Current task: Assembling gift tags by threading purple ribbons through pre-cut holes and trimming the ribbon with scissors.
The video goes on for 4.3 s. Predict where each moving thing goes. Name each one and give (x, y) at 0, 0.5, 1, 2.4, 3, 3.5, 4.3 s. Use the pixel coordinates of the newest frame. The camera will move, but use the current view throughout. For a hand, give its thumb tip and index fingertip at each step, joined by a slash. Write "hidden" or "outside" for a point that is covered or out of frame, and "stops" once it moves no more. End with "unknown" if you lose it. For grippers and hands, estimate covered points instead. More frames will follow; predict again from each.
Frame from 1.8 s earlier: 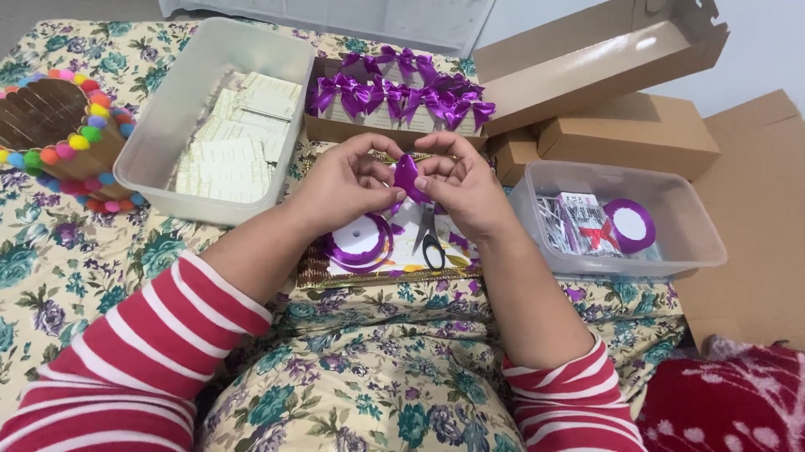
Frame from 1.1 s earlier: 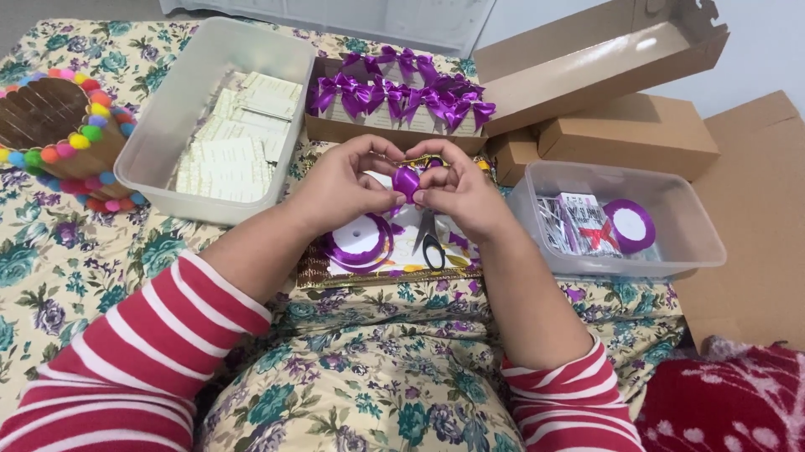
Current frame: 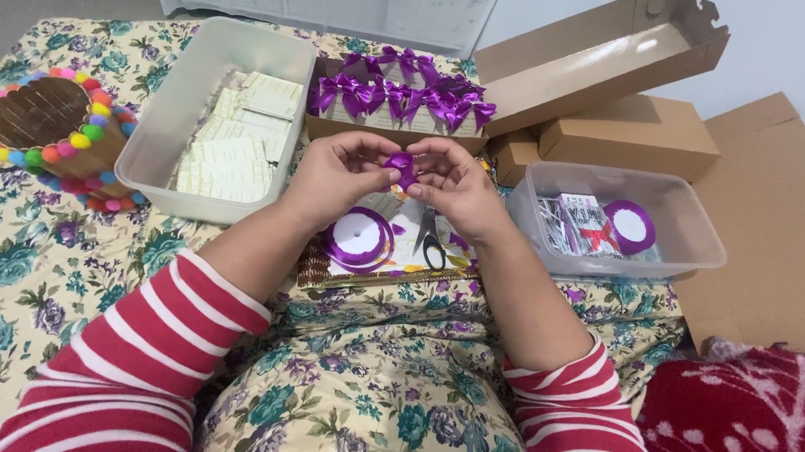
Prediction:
small purple satin ribbon bow: (401, 168) (404, 167) (408, 175) (416, 188) (416, 178) (412, 168) (406, 171)
left hand: (397, 180)/(395, 149) (396, 177)/(398, 153) (393, 183)/(399, 162) (404, 192)/(409, 178) (399, 184)/(403, 163) stops
right hand: (404, 191)/(412, 145) (406, 185)/(413, 146) (523, 165)/(517, 149) (594, 194)/(586, 182) (420, 164)/(418, 153) (404, 178)/(424, 156) (404, 193)/(426, 152)

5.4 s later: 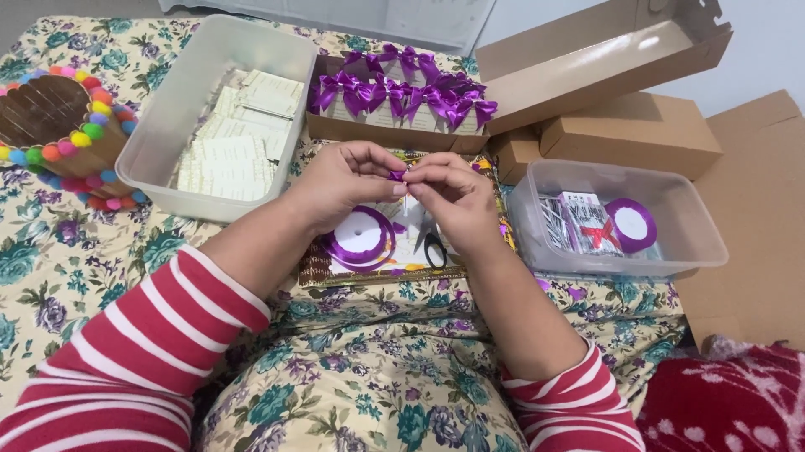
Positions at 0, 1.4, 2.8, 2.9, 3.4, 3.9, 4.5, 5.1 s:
left hand: (406, 195)/(403, 167) (406, 194)/(411, 167) (393, 185)/(406, 151) (397, 186)/(407, 155) stops
right hand: (409, 186)/(407, 174) (410, 186)/(409, 181) (412, 189)/(405, 189) (416, 191)/(407, 189) (416, 194)/(407, 190) (420, 191)/(410, 190) (409, 204)/(401, 203) (408, 194)/(402, 195)

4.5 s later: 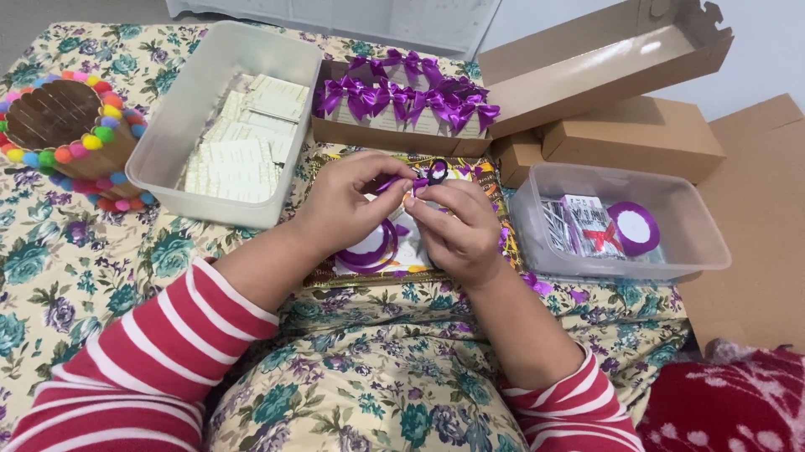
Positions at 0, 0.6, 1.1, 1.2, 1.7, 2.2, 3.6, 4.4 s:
small purple satin ribbon bow: (410, 185) (416, 180) (415, 180) (417, 178) (411, 189) (418, 197) (411, 199) (407, 201)
left hand: (407, 182)/(412, 174) (403, 185)/(405, 164) (405, 176)/(406, 157) (404, 178)/(408, 157) (412, 189)/(421, 159) (407, 195)/(411, 151) (407, 196)/(409, 143) (410, 205)/(417, 145)
right hand: (412, 206)/(405, 206) (412, 196)/(406, 198) (405, 209)/(398, 206) (416, 201)/(405, 196) (426, 190)/(434, 170) (424, 192)/(418, 186) (416, 200)/(414, 193) (422, 198)/(414, 198)

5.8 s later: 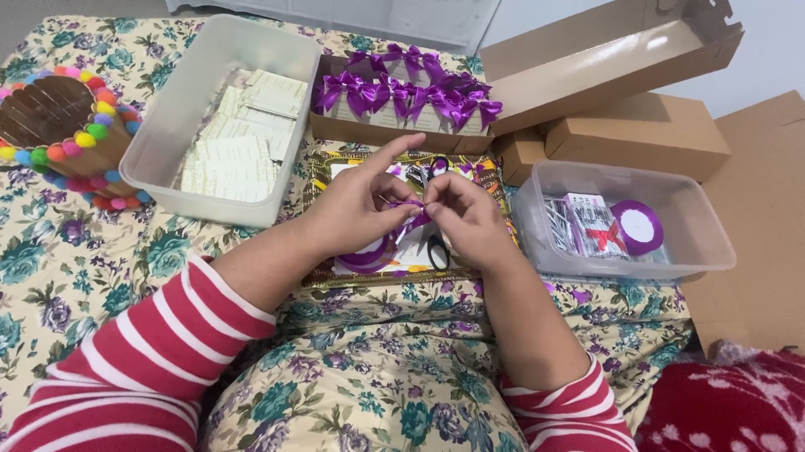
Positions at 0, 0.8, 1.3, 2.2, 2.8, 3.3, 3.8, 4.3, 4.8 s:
small purple satin ribbon bow: (416, 208) (413, 198) (407, 198) (415, 216) (424, 196) (424, 197) (419, 200) (422, 185) (421, 185)
left hand: (414, 211)/(422, 135) (410, 198)/(409, 128) (416, 205)/(424, 153) (408, 211)/(414, 196) (409, 195)/(414, 191) (412, 198)/(417, 190) (408, 196)/(414, 199) (410, 186)/(414, 184) (413, 185)/(415, 177)
right hand: (433, 208)/(427, 204) (425, 198)/(415, 197) (426, 201)/(426, 187) (420, 211)/(440, 177) (427, 201)/(442, 184) (430, 202)/(443, 178) (424, 195)/(418, 192) stops

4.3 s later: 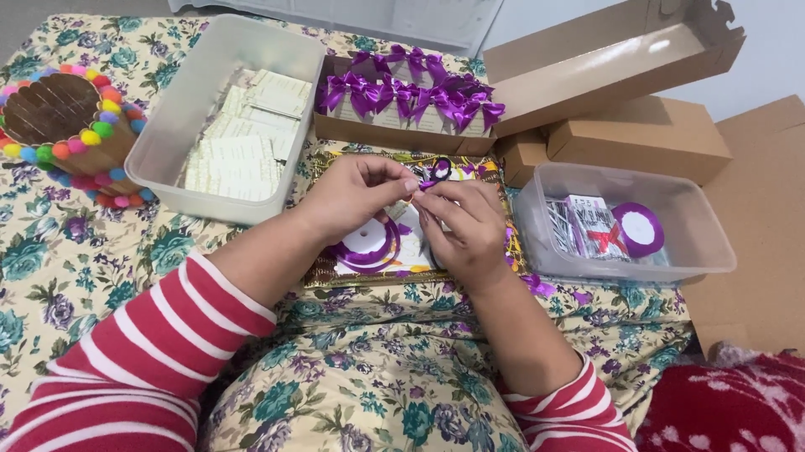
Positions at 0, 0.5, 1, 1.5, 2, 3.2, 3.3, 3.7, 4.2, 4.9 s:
small purple satin ribbon bow: (425, 186) (424, 185) (417, 190) (420, 211) (424, 213) (423, 193) (424, 197) (425, 199) (434, 186) (431, 191)
left hand: (413, 187)/(417, 184) (416, 186)/(417, 178) (415, 185)/(422, 178) (421, 213)/(426, 200) (420, 213)/(428, 206) (414, 185)/(417, 185) (416, 189)/(419, 190) (415, 191)/(416, 191) (407, 180)/(420, 188) (409, 182)/(415, 192)
right hand: (420, 199)/(415, 198) (425, 198)/(417, 196) (427, 205)/(416, 205) (432, 194)/(433, 190) (438, 190)/(436, 184) (413, 215)/(416, 212) (411, 217)/(415, 214) (413, 211)/(416, 211) (434, 198)/(437, 195) (420, 215)/(433, 182)

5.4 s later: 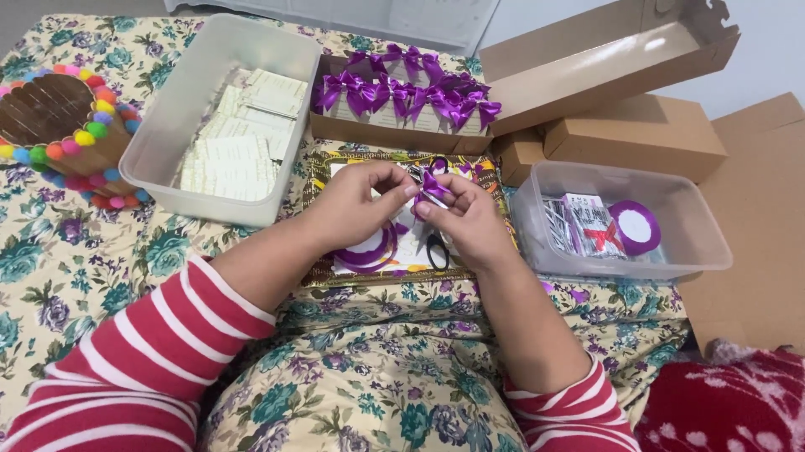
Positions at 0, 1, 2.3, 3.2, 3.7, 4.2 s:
small purple satin ribbon bow: (429, 190) (432, 200) (427, 202) (414, 200) stops
right hand: (417, 209)/(423, 185) (420, 201)/(420, 190) (413, 221)/(431, 188) (423, 200)/(419, 199) (422, 212)/(420, 211) (420, 210)/(421, 200)

